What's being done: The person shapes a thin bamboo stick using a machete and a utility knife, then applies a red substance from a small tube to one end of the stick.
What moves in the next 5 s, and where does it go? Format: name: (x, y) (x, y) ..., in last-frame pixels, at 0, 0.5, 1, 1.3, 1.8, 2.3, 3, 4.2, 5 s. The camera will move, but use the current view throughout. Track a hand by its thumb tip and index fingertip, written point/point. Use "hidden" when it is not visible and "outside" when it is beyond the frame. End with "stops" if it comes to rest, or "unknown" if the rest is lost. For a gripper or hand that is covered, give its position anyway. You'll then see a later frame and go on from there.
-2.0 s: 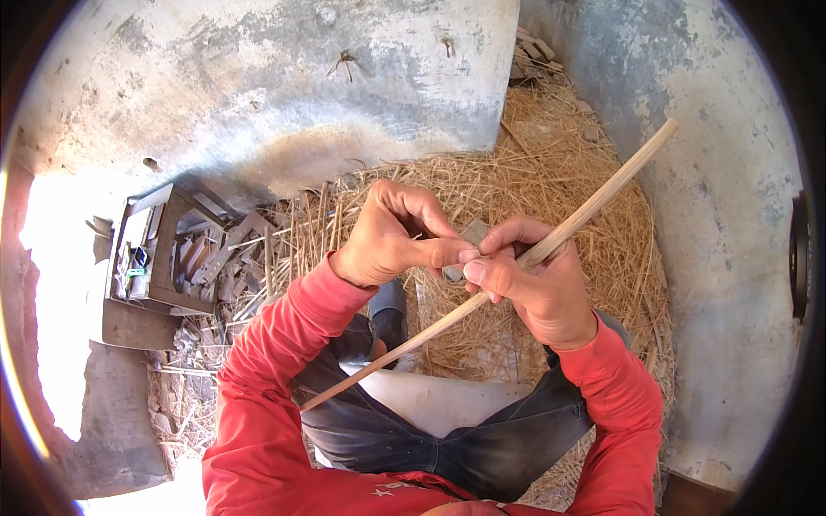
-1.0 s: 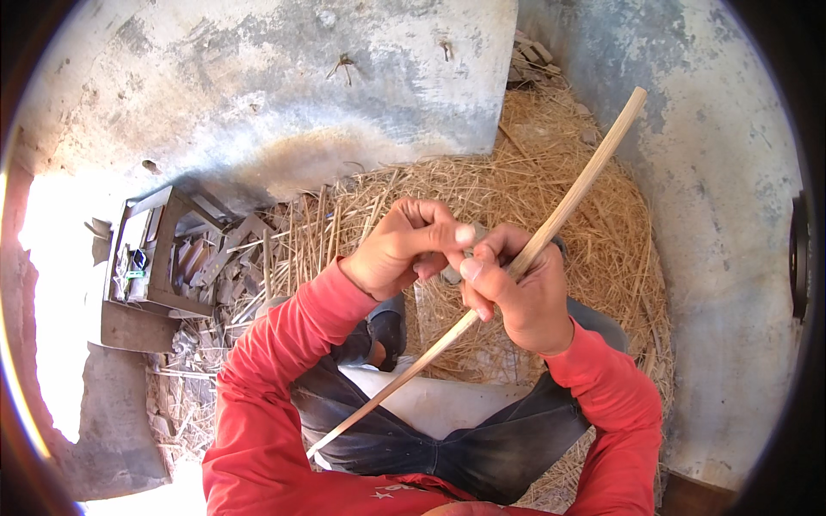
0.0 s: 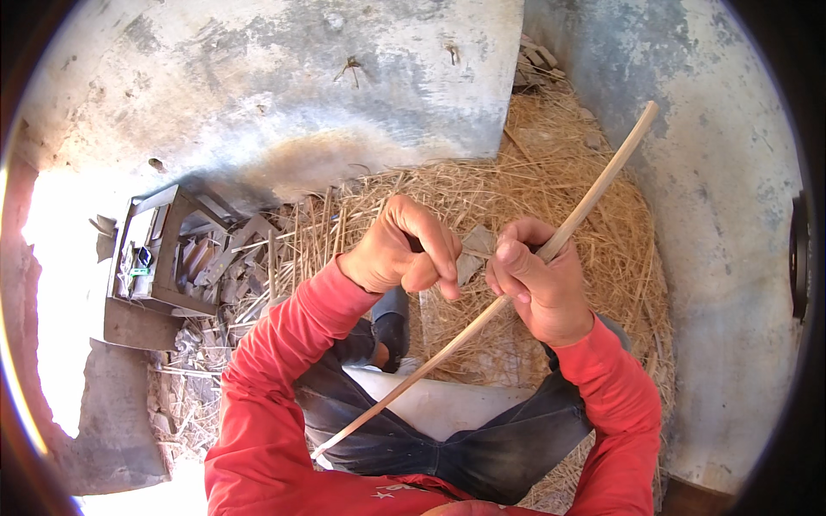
thin bamboo stick: (506, 297) (511, 295) (515, 298) (514, 295) (509, 287) (472, 270) (463, 276) (400, 242) (348, 163)
machete: hidden hidden hidden hidden hidden hidden hidden (606, 395) (687, 368)
left hand: (448, 276)/(441, 277) (458, 222)/(472, 234) (450, 215)/(456, 214) (443, 214)/(429, 217) (454, 195)/(463, 164) (493, 261)/(497, 249) (484, 252)/(494, 249) (421, 223)/(435, 195) (408, 197)/(399, 201)
right hand: (502, 246)/(496, 246) (524, 213)/(532, 248) (580, 171)/(571, 195) (581, 171)/(564, 189) (585, 172)/(536, 180) (505, 228)/(504, 240) (627, 175)/(612, 173) (590, 408)/(603, 409) (659, 382)/(651, 380)

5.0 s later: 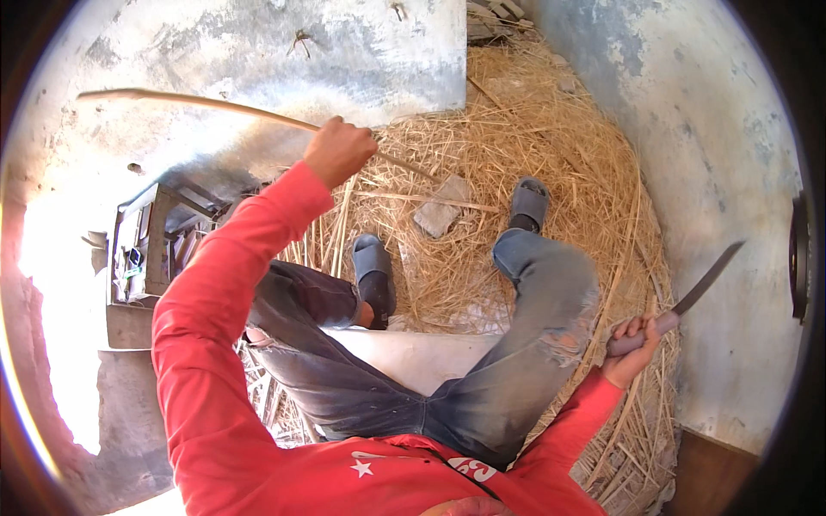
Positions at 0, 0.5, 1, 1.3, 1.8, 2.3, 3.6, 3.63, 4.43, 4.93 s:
thin bamboo stick: (303, 125) (409, 151) (410, 133) (394, 134) (403, 124) (377, 121) (378, 118) (377, 118) (377, 119) (392, 109)
machete: (684, 304) (514, 152) (412, 72) (425, 72) (483, 215) (480, 206) (455, 216) (457, 198) (444, 238) (446, 242)
left hand: (365, 148)/(357, 153) (426, 197)/(418, 199) (433, 201)/(436, 196) (420, 178)/(424, 172) (415, 155)/(408, 161) (397, 154)/(389, 161) (399, 148)/(396, 152) (398, 148)/(394, 152) (399, 154)/(398, 150) (409, 148)/(410, 142)
right hand: (654, 320)/(646, 318) (447, 225)/(460, 206) (400, 142)/(412, 132) (405, 133)/(426, 125) (490, 247)/(473, 275) (478, 256)/(462, 281) (451, 261)/(446, 285) (453, 255)/(447, 280) (437, 273)/(429, 296) (436, 281)/(430, 300)

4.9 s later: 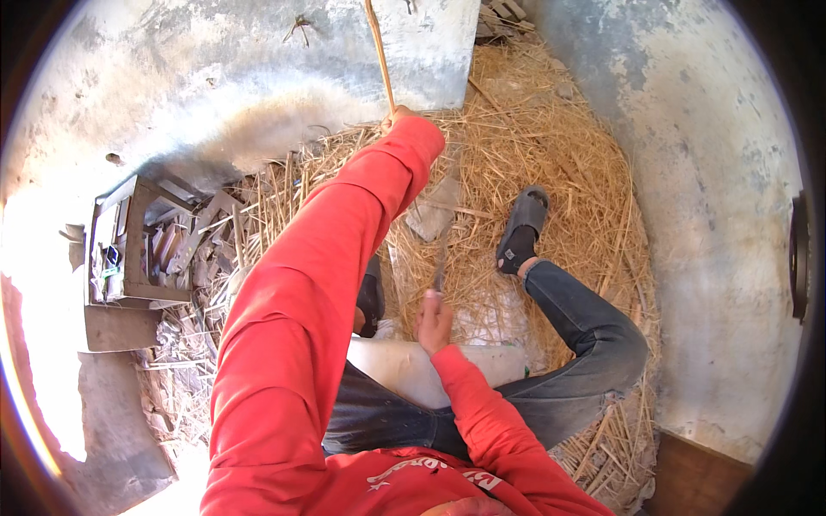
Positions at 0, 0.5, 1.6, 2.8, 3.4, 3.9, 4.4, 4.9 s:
thin bamboo stick: (392, 108) (377, 114) (358, 118) (323, 133) (321, 133) (301, 165) (399, 146) (446, 395)
machete: (443, 252) (476, 218) (521, 185) (449, 238) (440, 257) (663, 142) (650, 323) (591, 371)
left hand: (408, 151)/(409, 144) (402, 151)/(402, 144) (385, 153)/(385, 149) (355, 166)/(358, 156) (353, 159)/(350, 155) (329, 178)/(325, 172) (264, 226)/(274, 236) (387, 400)/(395, 376)
right hand: (432, 292)/(425, 310) (446, 277)/(436, 296) (477, 255)/(455, 275) (441, 292)/(431, 311) (436, 296)/(435, 313) (629, 167)/(616, 181) (636, 345)/(644, 355) (511, 358)/(513, 354)

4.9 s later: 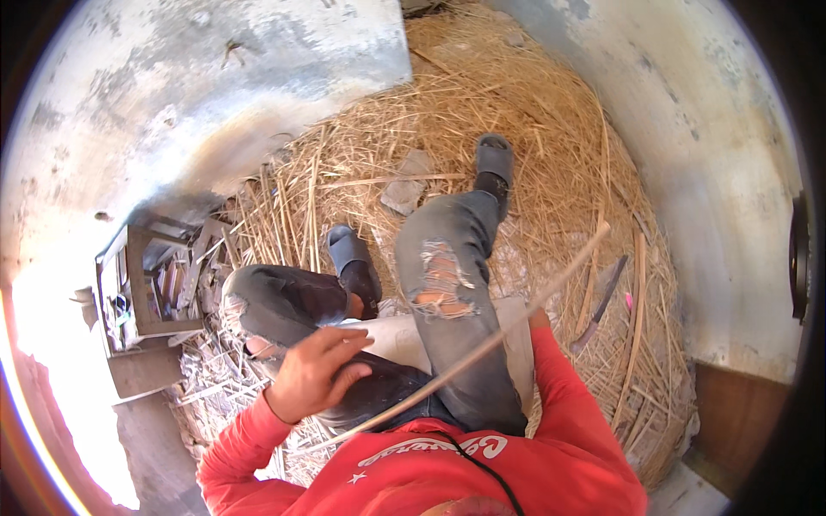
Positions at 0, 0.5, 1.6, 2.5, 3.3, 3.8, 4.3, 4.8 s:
thin bamboo stick: (462, 364) (507, 368) (572, 330) (585, 311) (492, 377) (483, 384) (499, 380) (432, 401)
green utility knife: hidden hidden hidden hidden (572, 314) (559, 330) (578, 343) (477, 479)
left hand: (367, 370)/(368, 344) (227, 511)/(331, 514) (241, 489)/outside (172, 482)/outside (163, 412)/(181, 390) (222, 326)/(236, 309) (333, 336)/(318, 338) (335, 359)/(327, 355)
right hand: (521, 314)/(522, 309) (523, 312)/(529, 309) (535, 317)/(541, 315) (564, 305)/(569, 305) (599, 250)/(592, 243) (632, 237)/(616, 242) (658, 233)/(639, 238) (647, 64)/(624, 119)

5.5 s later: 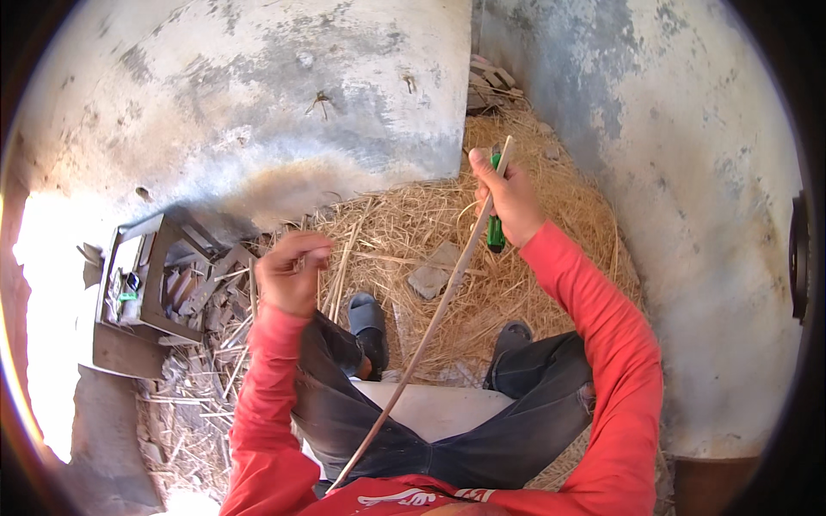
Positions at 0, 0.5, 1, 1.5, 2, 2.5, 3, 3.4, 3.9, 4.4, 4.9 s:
thin bamboo stick: (432, 325) (444, 280) (426, 264) (431, 269) (474, 290) (445, 291) (408, 248) (409, 258) (402, 286) (397, 289) (396, 297)
green utility knife: (496, 204) (524, 211) (504, 182) (531, 161) (514, 159) (550, 153) (510, 208) (469, 220) (460, 228) (453, 236) (508, 195)
left hand: (320, 252)/(327, 245) (455, 264)/(472, 266) (433, 249)/(444, 235) (439, 243)/(453, 245) (491, 242)/(506, 252) (462, 243)/(472, 246) (425, 208)/(439, 205) (422, 225)/(442, 220) (414, 272)/(429, 262) (414, 270)/(425, 264) (415, 279)/(426, 268)
right hand: (478, 152)/(486, 183) (528, 166)/(508, 191) (504, 183)/(503, 192) (559, 150)/(540, 147) (555, 136)/(534, 134) (587, 124)/(560, 123) (502, 183)/(495, 194) (458, 223)/(473, 231) (504, 171)/(517, 204) (439, 240)/(469, 256) (488, 199)/(503, 222)

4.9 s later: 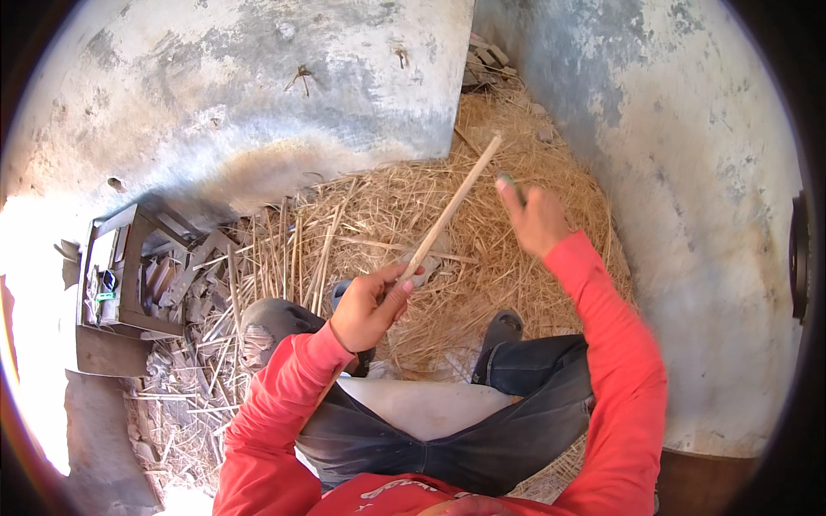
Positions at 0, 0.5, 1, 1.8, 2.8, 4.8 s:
green utility knife: (511, 188) (478, 212) (439, 257) hidden (446, 254) (499, 199)
left hand: (408, 283)/(420, 269) (412, 289)/(413, 265) (407, 287)/(406, 263) (408, 285)/(405, 255) (409, 282)/(415, 277) (413, 279)/(425, 263)
right hand: (491, 193)/(503, 217) (464, 212)/(482, 236) (442, 239)/(465, 251) (521, 157)/(534, 198) (435, 255)/(451, 255) (505, 188)/(499, 201)

